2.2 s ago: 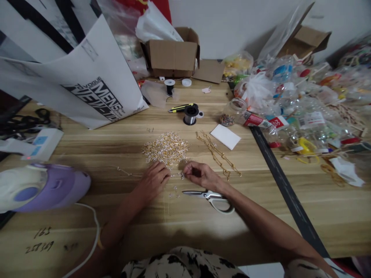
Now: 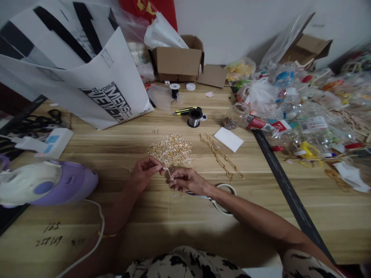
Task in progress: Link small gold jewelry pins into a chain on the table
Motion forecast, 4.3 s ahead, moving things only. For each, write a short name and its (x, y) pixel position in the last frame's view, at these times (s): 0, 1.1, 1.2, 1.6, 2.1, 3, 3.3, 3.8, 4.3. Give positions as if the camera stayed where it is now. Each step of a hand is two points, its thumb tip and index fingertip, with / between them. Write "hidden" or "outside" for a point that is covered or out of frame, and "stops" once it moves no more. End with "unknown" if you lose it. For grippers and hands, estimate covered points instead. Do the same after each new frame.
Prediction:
thin gold beaded chain: (166, 171) (174, 169) (174, 169) (175, 171) (181, 176) stops
left hand: (162, 167)/(160, 168) (164, 166)/(165, 165) (164, 166)/(165, 166) (166, 167)/(167, 169) (180, 179)/(180, 180) (178, 180)/(178, 183) stops
right hand: (171, 182)/(171, 183) (186, 170)/(186, 172) (186, 171)/(186, 173) (185, 175)/(187, 176) (184, 176)/(183, 177) (181, 178)/(182, 176) (181, 179)/(182, 176) (184, 177)/(182, 174) (181, 181)/(182, 177)

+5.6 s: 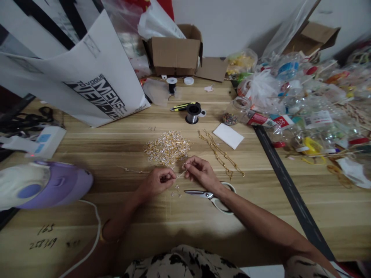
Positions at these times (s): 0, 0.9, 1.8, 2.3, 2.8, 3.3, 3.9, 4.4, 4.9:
left hand: (174, 180)/(173, 183) (171, 180)/(172, 183) (171, 180)/(172, 185) (171, 182)/(171, 185) (168, 179)/(170, 181) (162, 177)/(165, 179) (162, 178)/(163, 180) (161, 177)/(160, 181) (162, 177)/(160, 181)
right hand: (185, 165)/(186, 168) (204, 176)/(205, 177) (213, 177)/(213, 178) (216, 175)/(216, 175) (215, 177)/(213, 178) (219, 177)/(218, 178) (218, 176)/(216, 176) (219, 176)/(218, 178) (222, 175)/(219, 177)

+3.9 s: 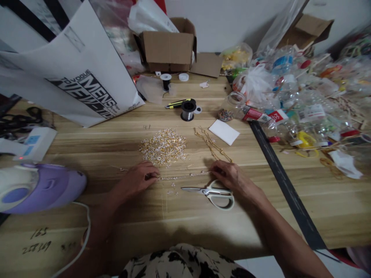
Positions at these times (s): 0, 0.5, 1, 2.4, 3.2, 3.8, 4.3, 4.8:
thin gold beaded chain: (172, 178) (172, 177) (172, 177) (169, 176) (160, 177) (154, 177) (149, 177) (139, 179)
left hand: (157, 177)/(158, 178) (156, 176)/(156, 179) (157, 175)/(155, 179) (157, 174)/(157, 176) (191, 191)/(197, 174) (185, 186)/(186, 188) (133, 181)/(134, 184) (119, 176)/(119, 176)
right hand: (214, 173)/(212, 173) (215, 173)/(214, 175) (217, 171)/(215, 173) (214, 171)/(213, 172) (205, 188)/(204, 189) (190, 184)/(189, 185) (173, 175)/(170, 173) (166, 175)/(157, 170)

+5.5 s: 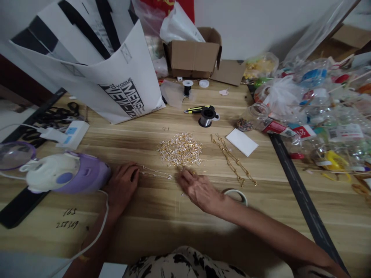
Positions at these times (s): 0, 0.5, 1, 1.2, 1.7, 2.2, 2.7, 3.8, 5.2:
thin gold beaded chain: (157, 174) (160, 174) (176, 180) (185, 182) (195, 182) (192, 184) (187, 184) (191, 183) (191, 183)
right hand: (187, 185)/(179, 180) (182, 197)/(179, 181) (199, 197)/(195, 183) (210, 196)/(205, 183) (223, 192)/(216, 179) (195, 199)/(192, 198) (190, 192)/(187, 191) (188, 190)/(189, 191) (189, 199)/(188, 201)

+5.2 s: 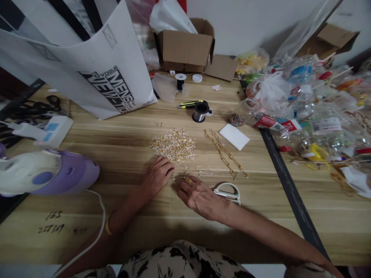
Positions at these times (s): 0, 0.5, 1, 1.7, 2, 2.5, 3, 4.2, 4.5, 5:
left hand: (174, 169)/(175, 171) (174, 167)/(176, 169) (179, 167)/(177, 164) (179, 165)/(179, 163) (179, 165)/(179, 165) (179, 165)/(179, 165) (179, 165)/(179, 165) (178, 162)/(178, 164) stops
right hand: (184, 195)/(183, 196) (186, 176)/(185, 177) (186, 164)/(184, 165) (183, 164)/(181, 163) (183, 164)/(180, 164) (183, 162)/(183, 163) stops

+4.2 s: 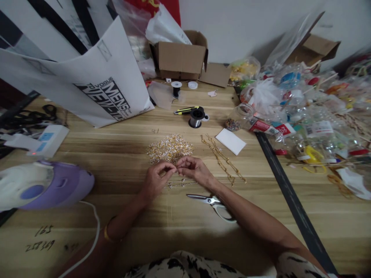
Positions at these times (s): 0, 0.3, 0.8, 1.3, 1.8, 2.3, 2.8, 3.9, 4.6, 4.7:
left hand: (175, 170)/(175, 171) (176, 170)/(177, 172) (175, 169)/(175, 171) (174, 168)/(173, 170) (174, 169)/(174, 170) (174, 168)/(174, 169) (177, 173)/(177, 178) (178, 174)/(178, 178) (177, 170)/(178, 172) (177, 169)/(177, 171)
right hand: (178, 171)/(178, 167) (178, 171)/(179, 166) (177, 171)/(178, 168) (179, 171)/(178, 166) (176, 172)/(177, 170) (180, 164)/(181, 166) (181, 163)/(182, 166) (181, 164)/(183, 166) (179, 169)/(178, 167) (178, 172)/(176, 167)

